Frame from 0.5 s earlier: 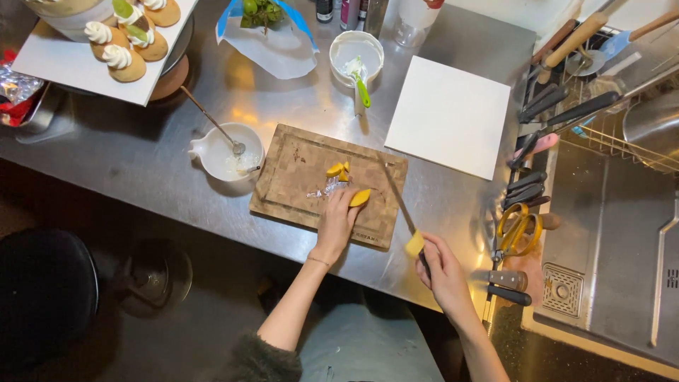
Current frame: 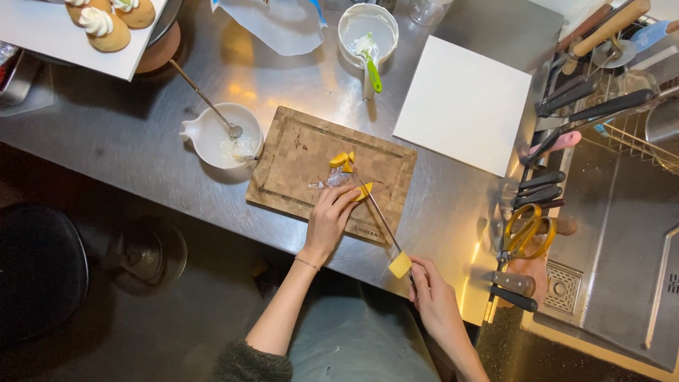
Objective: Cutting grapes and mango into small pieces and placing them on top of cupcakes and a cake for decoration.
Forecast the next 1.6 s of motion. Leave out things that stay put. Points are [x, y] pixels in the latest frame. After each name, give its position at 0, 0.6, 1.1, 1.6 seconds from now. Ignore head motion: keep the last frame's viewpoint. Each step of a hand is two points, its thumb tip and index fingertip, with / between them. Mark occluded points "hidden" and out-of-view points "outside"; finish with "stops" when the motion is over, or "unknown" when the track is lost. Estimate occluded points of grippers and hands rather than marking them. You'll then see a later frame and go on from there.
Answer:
large black-handled knife: [390, 239] [384, 234] [377, 242] [390, 322]
flat yellow mango slice: [400, 265] [390, 258] [382, 269] [400, 341]
left hand: [356, 203]/[358, 190] [354, 204]/[357, 190] [351, 205]/[353, 192] [381, 265]/[402, 304]
right hand: [415, 268]/[403, 261] [405, 262]/[393, 258] [398, 273]/[385, 269] [395, 347]/[369, 380]

